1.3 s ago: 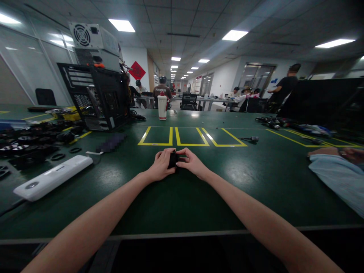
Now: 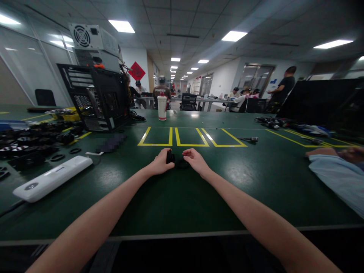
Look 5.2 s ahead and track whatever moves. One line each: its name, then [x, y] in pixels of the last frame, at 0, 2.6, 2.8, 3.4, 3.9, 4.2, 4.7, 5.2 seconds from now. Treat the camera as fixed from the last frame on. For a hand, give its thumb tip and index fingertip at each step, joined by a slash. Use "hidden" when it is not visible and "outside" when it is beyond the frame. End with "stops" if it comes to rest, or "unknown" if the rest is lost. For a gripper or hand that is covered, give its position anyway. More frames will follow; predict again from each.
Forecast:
right hand: [184, 157]/[183, 153] [211, 194]/[208, 190] [218, 191]/[215, 187] [180, 152]/[179, 149] [178, 153]/[176, 150] [178, 156]/[177, 151] stops

